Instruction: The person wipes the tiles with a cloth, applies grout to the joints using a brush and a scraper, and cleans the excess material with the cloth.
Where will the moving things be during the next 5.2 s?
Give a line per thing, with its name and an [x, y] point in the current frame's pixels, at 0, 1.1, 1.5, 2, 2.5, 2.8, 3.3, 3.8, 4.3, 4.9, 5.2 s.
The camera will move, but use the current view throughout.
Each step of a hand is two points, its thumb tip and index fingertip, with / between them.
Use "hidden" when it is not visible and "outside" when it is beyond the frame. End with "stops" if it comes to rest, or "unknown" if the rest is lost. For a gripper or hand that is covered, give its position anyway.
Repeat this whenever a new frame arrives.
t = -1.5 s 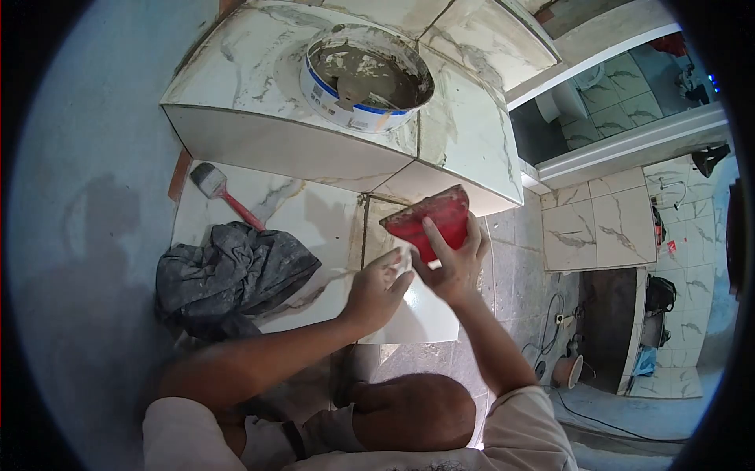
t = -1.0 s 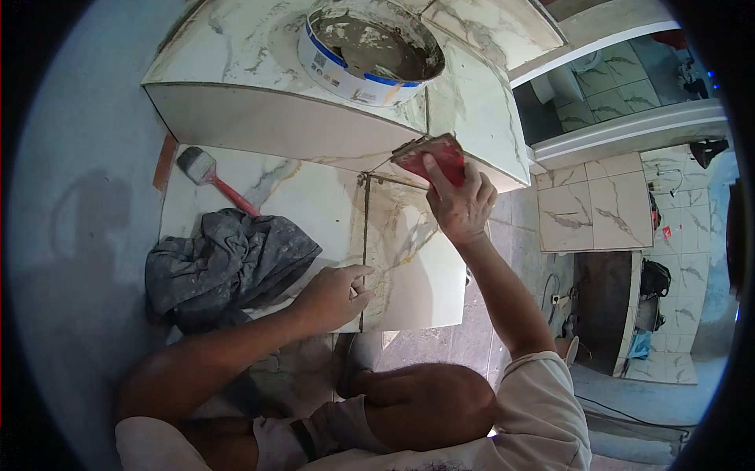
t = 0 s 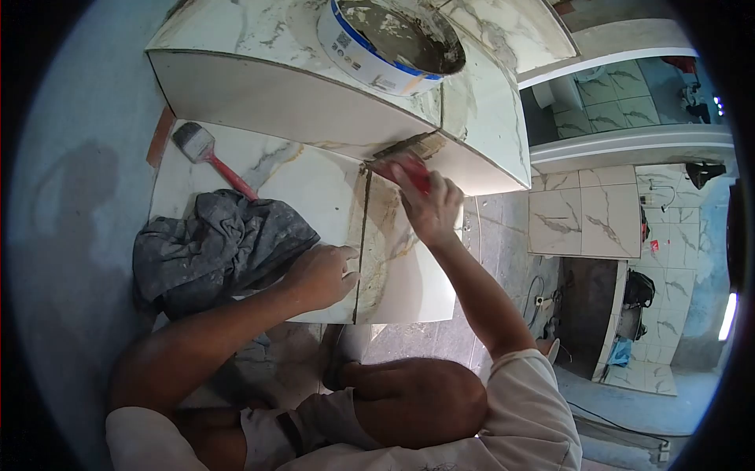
red plastic grout scraper: [403, 172] [429, 179] [442, 174] [469, 186] [464, 168] [463, 181] [474, 180] [481, 210] [490, 181] [422, 178] [497, 201]
left hand: [354, 276]/[353, 252] [350, 267]/[348, 246] [347, 264]/[345, 243] [342, 260]/[339, 239] [336, 255]/[333, 240] [337, 254]/[335, 239] [333, 251]/[332, 240] [337, 249]/[335, 237] [330, 248]/[329, 236] [335, 250]/[332, 237] [336, 245]/[332, 235]
right hand: [406, 188]/[396, 168] [425, 199]/[424, 172] [435, 192]/[440, 164] [449, 202]/[476, 174] [430, 163]/[489, 168] [430, 179]/[485, 178] [447, 180]/[496, 176] [461, 211]/[497, 204] [490, 189]/[486, 172] [423, 199]/[430, 168] [468, 205]/[512, 196]

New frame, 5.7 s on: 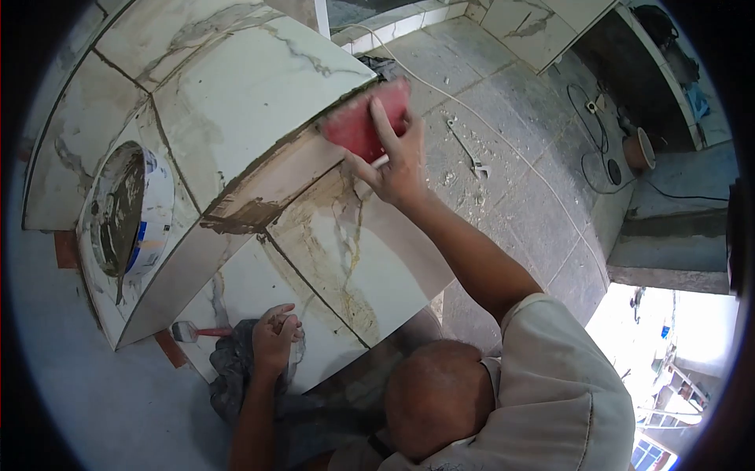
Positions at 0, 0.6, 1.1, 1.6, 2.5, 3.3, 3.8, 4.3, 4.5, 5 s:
red plastic grout scraper: [366, 121] [395, 124] [369, 116] [367, 116] [257, 205] [220, 268] [218, 277] [255, 234] [227, 275] [279, 263]
right hand: [346, 157]/[370, 99] [378, 155]/[405, 103] [376, 131]/[370, 110] [370, 129]/[369, 108] [248, 230]/[264, 178] [220, 294]/[214, 251] [226, 290]/[224, 259] [250, 245]/[259, 217] [229, 282]/[232, 251] [295, 255]/[267, 254]

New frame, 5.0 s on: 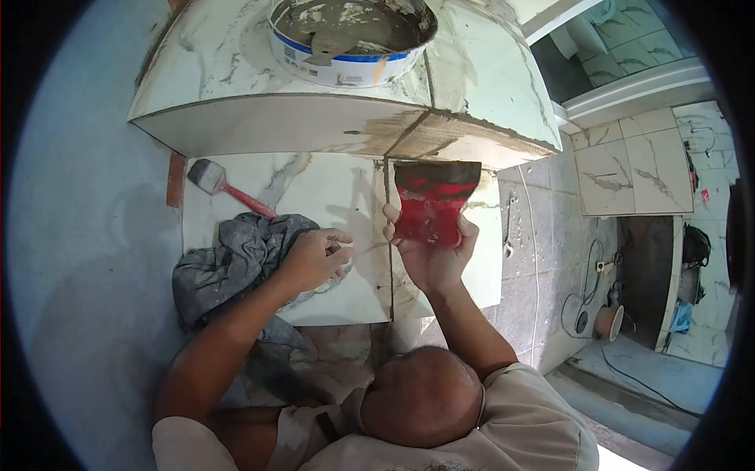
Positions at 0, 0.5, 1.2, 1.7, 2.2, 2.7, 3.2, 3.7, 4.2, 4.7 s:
red plastic grout scraper: [434, 200] [396, 164] [435, 129] [363, 107] [399, 104] [430, 185] [387, 115] [384, 120] [381, 121] [342, 104]
left hand: [348, 250]/[348, 241] [349, 232]/[351, 220] [317, 15]/[327, 4] [209, 183]/[197, 161] [404, 238]/[385, 197] [452, 224]/[416, 168] [438, 129]/[394, 106] [426, 140]/[396, 105] [422, 141]/[400, 110] [408, 140]/[353, 102]
right hand: [467, 207]/[421, 184] [362, 185]/[408, 145] [488, 139]/[430, 140] [396, 99]/[367, 118] [485, 136]/[402, 108] [468, 196]/[440, 174] [423, 132]/[403, 109] [418, 152]/[389, 117] [410, 154]/[383, 114] [383, 127]/[356, 93]

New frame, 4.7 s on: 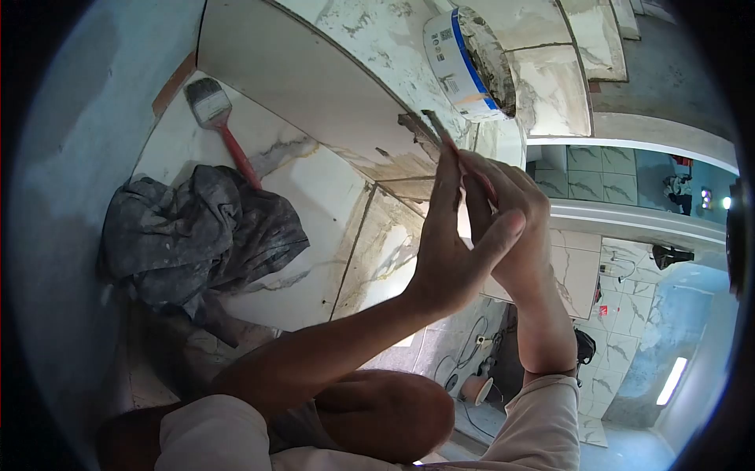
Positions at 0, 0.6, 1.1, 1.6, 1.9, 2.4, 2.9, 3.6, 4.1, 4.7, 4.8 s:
red plastic grout scraper: [451, 146] [422, 132] [412, 96] [398, 104] [392, 103] [373, 69] [364, 42] [318, 29] [288, 40] outside outside
left hand: [514, 218]/[442, 143] [520, 187]/[425, 124] [506, 133]/[424, 82] [482, 148]/[412, 89] [505, 157]/[392, 81] [470, 94]/[401, 56] [490, 71]/[429, 38] [456, 34]/[347, 14] [482, 91]/[279, 21] outside [473, 28]/outside
right hand: [467, 184]/[467, 147] [441, 152]/[437, 136] [429, 106]/[431, 96] [415, 127]/[410, 103] [408, 114]/[408, 102] [398, 78]/[390, 69] [389, 38]/[392, 35] [331, 35]/[343, 26] [320, 55]/[322, 46] outside/[348, 2] [310, 15]/[337, 17]

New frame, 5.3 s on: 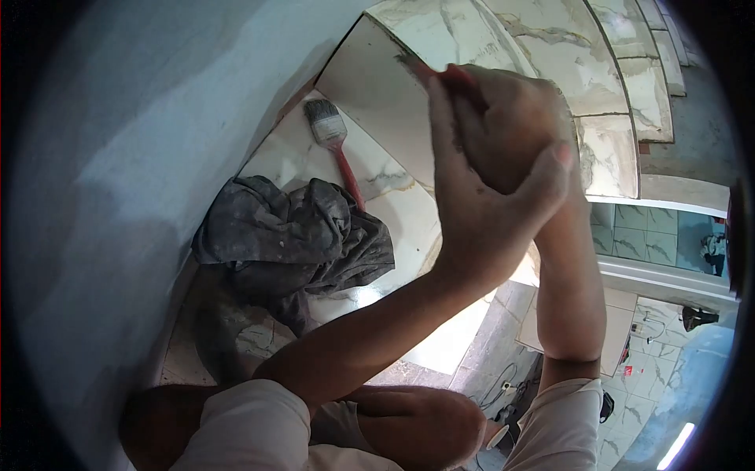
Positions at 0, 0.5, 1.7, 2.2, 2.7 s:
red plastic grout scraper: [439, 77] [416, 42] [448, 32] [370, 99] [476, 160]
left hand: [560, 157]/[460, 78] [535, 78]/[432, 38] [565, 147]/[454, 24] [414, 127]/[373, 65] [488, 210]/[473, 146]
right hand: [449, 94]/[458, 91] [431, 43]/[442, 43] [445, 61]/[458, 47] [366, 122]/[384, 75] [456, 194]/[480, 159]

